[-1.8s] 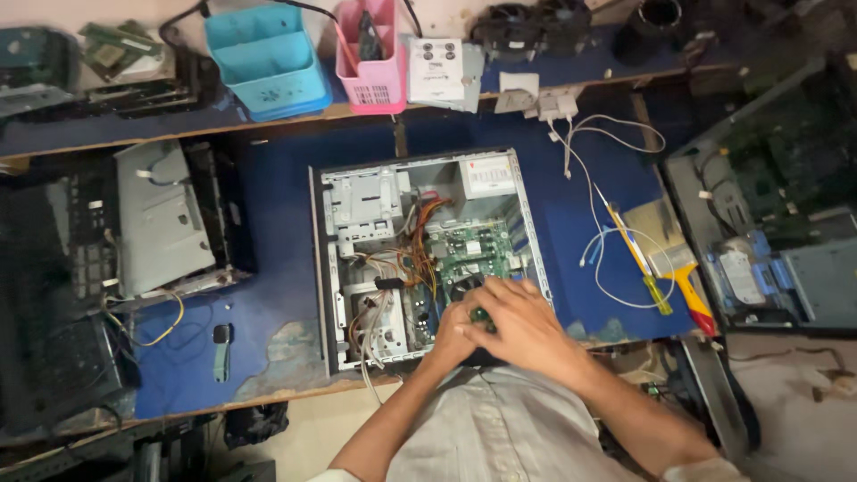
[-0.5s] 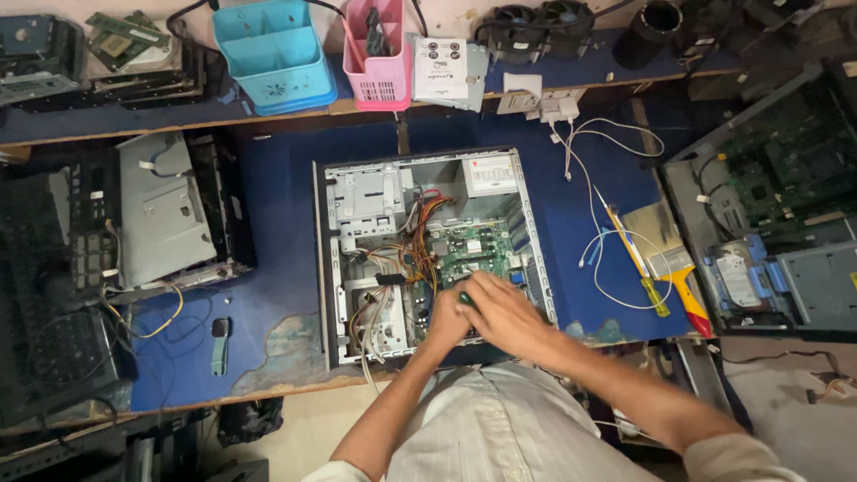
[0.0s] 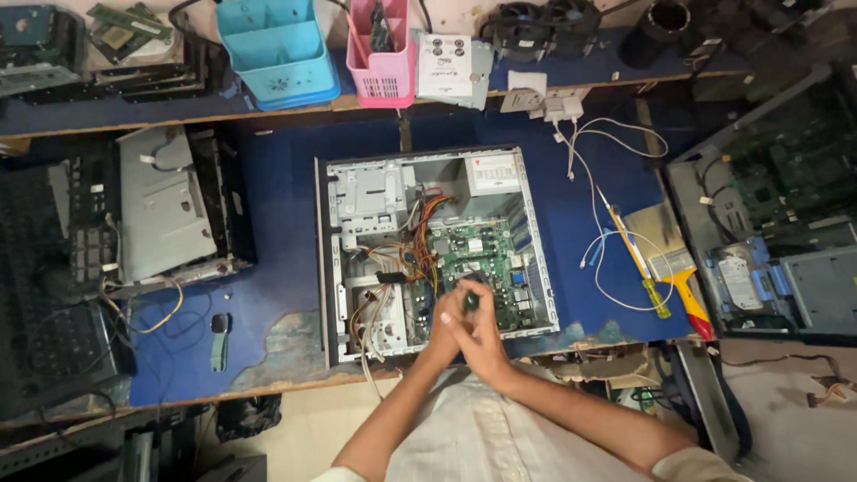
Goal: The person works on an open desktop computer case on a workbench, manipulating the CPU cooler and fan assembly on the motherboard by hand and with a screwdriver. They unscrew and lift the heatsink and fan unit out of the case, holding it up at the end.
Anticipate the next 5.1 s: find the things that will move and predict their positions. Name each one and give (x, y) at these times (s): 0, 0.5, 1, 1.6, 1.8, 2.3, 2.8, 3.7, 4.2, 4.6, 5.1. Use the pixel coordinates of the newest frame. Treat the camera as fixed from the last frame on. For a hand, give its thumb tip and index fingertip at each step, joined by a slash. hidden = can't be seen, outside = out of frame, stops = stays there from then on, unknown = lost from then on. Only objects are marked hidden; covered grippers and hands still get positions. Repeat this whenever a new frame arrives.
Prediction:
green-handled screwdriver: (470, 303) (471, 310) (476, 319) (469, 315) hidden hidden hidden (461, 311) (462, 296) (474, 294) (459, 309)
left hand: (484, 307)/(474, 291) (480, 312)/(475, 301) (489, 323)/(491, 313) (485, 316)/(487, 301) (491, 309)/(491, 293) (487, 301)/(479, 305) (484, 303)/(479, 287) (471, 314)/(465, 298) (472, 303)/(468, 284) (472, 322)/(468, 298) (468, 315)/(464, 305)
right hand: (443, 317)/(459, 282) (451, 311)/(460, 295) (449, 313)/(453, 315) (440, 317)/(447, 319) (442, 327)/(452, 315) (444, 324)/(455, 310) (438, 326)/(441, 311) (436, 307)/(450, 303) (437, 298)/(450, 290) (440, 280)/(457, 298) (422, 294)/(429, 297)

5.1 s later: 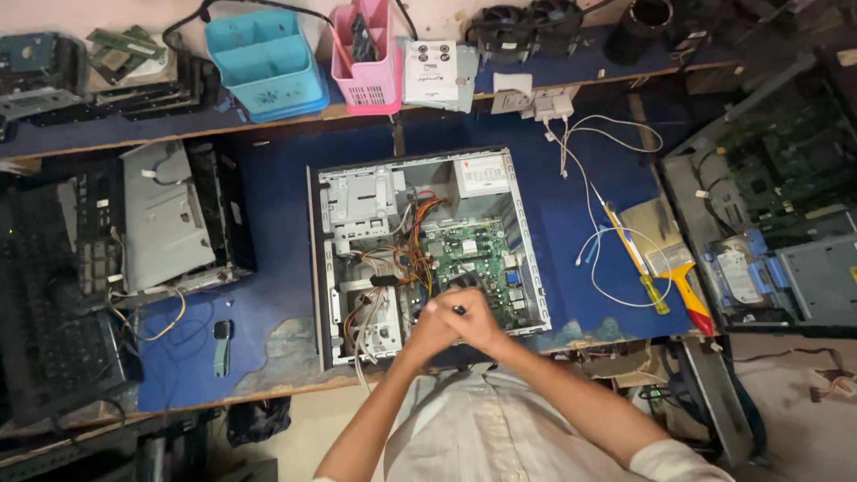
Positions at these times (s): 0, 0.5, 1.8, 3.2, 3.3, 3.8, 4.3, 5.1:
green-handled screwdriver: (459, 311) (468, 316) (459, 309) (467, 314) (465, 313) (478, 299) (473, 299) (471, 311)
left hand: (469, 316)/(465, 306) (477, 326)/(477, 311) (480, 297)/(478, 299) (480, 313)/(481, 301) (476, 310)/(468, 289) (481, 313)/(480, 304) (476, 304)/(476, 293) (480, 316)/(479, 305)
right hand: (421, 296)/(428, 299) (435, 305)/(441, 314) (437, 319)/(447, 304) (435, 305)/(446, 315) (438, 314)/(450, 296) (444, 289)/(459, 301) (437, 294)/(450, 304) (432, 303)/(445, 315)

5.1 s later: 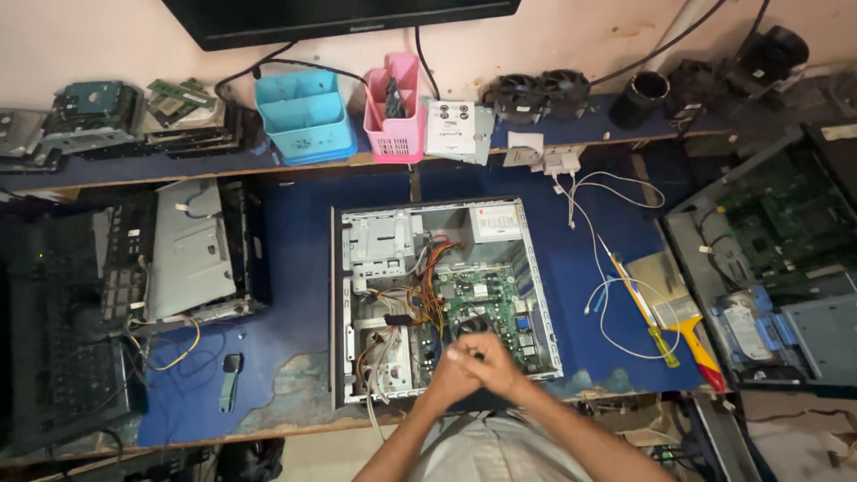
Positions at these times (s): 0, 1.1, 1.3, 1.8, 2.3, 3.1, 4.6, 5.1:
left hand: (487, 362)/(486, 351) (485, 355)/(476, 347) (484, 358)/(485, 348) (487, 349)/(485, 335) (484, 337)/(491, 327) (474, 326)/(480, 335) (507, 302)/(502, 312) (523, 332)/(517, 342)
right hand: (440, 346)/(453, 359) (454, 320)/(463, 350) (441, 326)/(454, 358) (431, 335)/(449, 348) (470, 365)/(471, 331) (490, 365)/(487, 342) (456, 309)/(460, 289) (464, 336)/(463, 315)

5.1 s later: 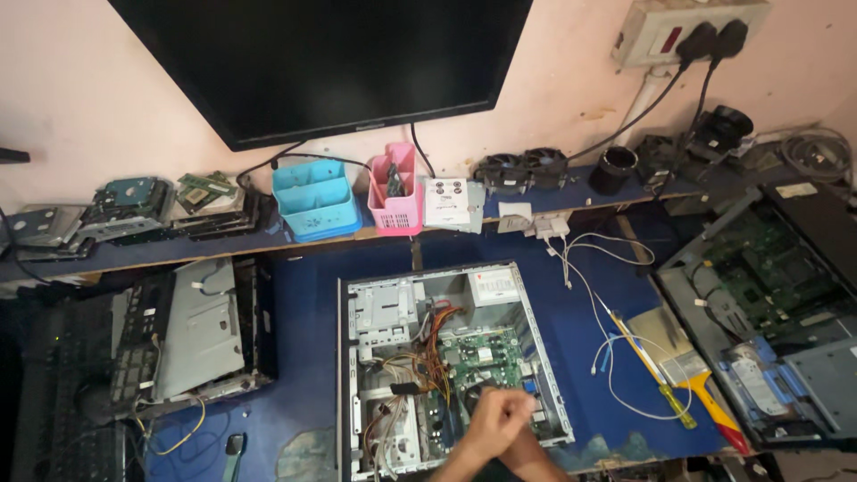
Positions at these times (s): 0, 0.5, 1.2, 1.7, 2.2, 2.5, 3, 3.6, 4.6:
green-handled screwdriver: (505, 421) (516, 422) (501, 402) (500, 401) (495, 411) (492, 418) (485, 411) (495, 418) (499, 416)
left hand: (533, 397)/(529, 408) (539, 420)/(530, 417) (528, 405)/(515, 411) (529, 394)/(512, 401) (507, 392)/(509, 394) (518, 414)/(518, 405) (509, 405)/(511, 399) (527, 420)/(524, 414) (528, 408)/(518, 409)
right hand: (473, 405)/(470, 382) (447, 415)/(471, 388) (445, 398)/(451, 382) (447, 396)/(467, 376) (437, 407)/(443, 394) (440, 406)/(456, 389) (440, 413)/(448, 395) (438, 425)/(445, 406) (439, 428)/(473, 392)

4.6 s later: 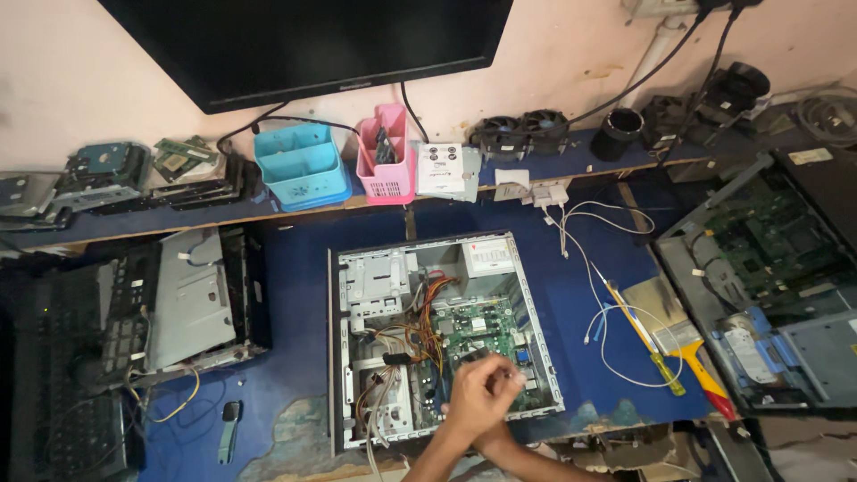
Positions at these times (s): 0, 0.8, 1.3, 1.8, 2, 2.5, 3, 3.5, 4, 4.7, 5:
green-handled screwdriver: (491, 383) (497, 387) (505, 394) (512, 401) (497, 394) (496, 393) (495, 392) (493, 392) (492, 392) (488, 383) (487, 385)
left hand: (519, 376)/(510, 376) (527, 389)/(524, 382) (539, 426)/(535, 397) (537, 411)/(532, 403) (529, 401)/(529, 394) (523, 386)/(513, 387) (538, 448)/(537, 438) (529, 426)/(527, 417) (517, 382)/(509, 385) (521, 383)/(518, 376) (531, 425)/(535, 405)
right hand: (432, 394)/(466, 360) (433, 385)/(457, 370) (466, 393)/(461, 372) (442, 391)/(454, 380) (436, 394)/(457, 352) (489, 358)/(465, 347) (472, 401)/(471, 383) (457, 398)/(457, 377) (434, 410)/(455, 370) (455, 374)/(468, 362) (463, 393)/(466, 373)

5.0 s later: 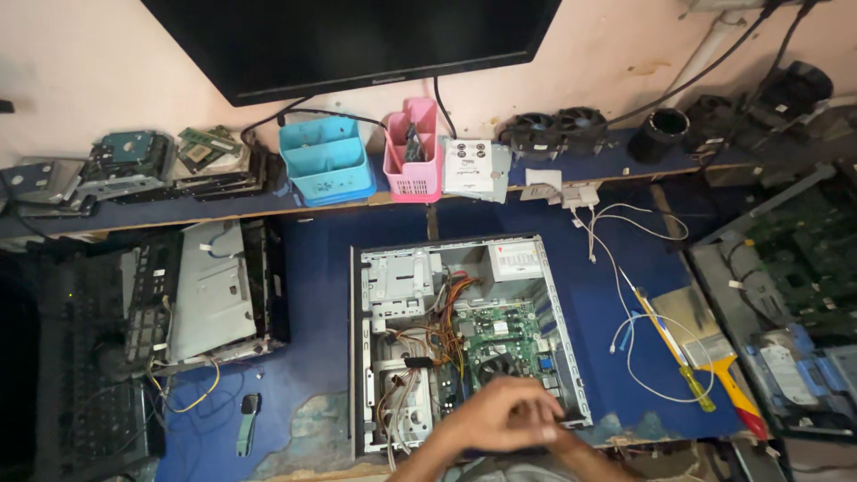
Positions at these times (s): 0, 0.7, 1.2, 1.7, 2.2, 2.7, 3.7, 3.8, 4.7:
green-handled screwdriver: (506, 388) (505, 393) (514, 383) (524, 372) (630, 349) (633, 360) (567, 323) (562, 322) (522, 354)
CPU heatsink and fan: (499, 371) (499, 371) (499, 371) (499, 371) (499, 378) (497, 377) (439, 328) (439, 327) (482, 357)
left hand: (552, 434)/(557, 414) (537, 397)/(533, 392) (523, 381)/(526, 378) (474, 357)/(477, 352) (511, 406)/(508, 347) (508, 404)/(505, 346) (402, 335)/(449, 318) (399, 335)/(449, 320) (443, 344)/(475, 338)
right hand: (481, 394)/(484, 374) (474, 370)/(470, 363) (461, 387)/(460, 348) (514, 365)/(520, 383) (606, 339)/(613, 361) (606, 343)/(616, 371) (556, 334)/(560, 327) (551, 333)/(555, 324) (514, 366)/(526, 354)

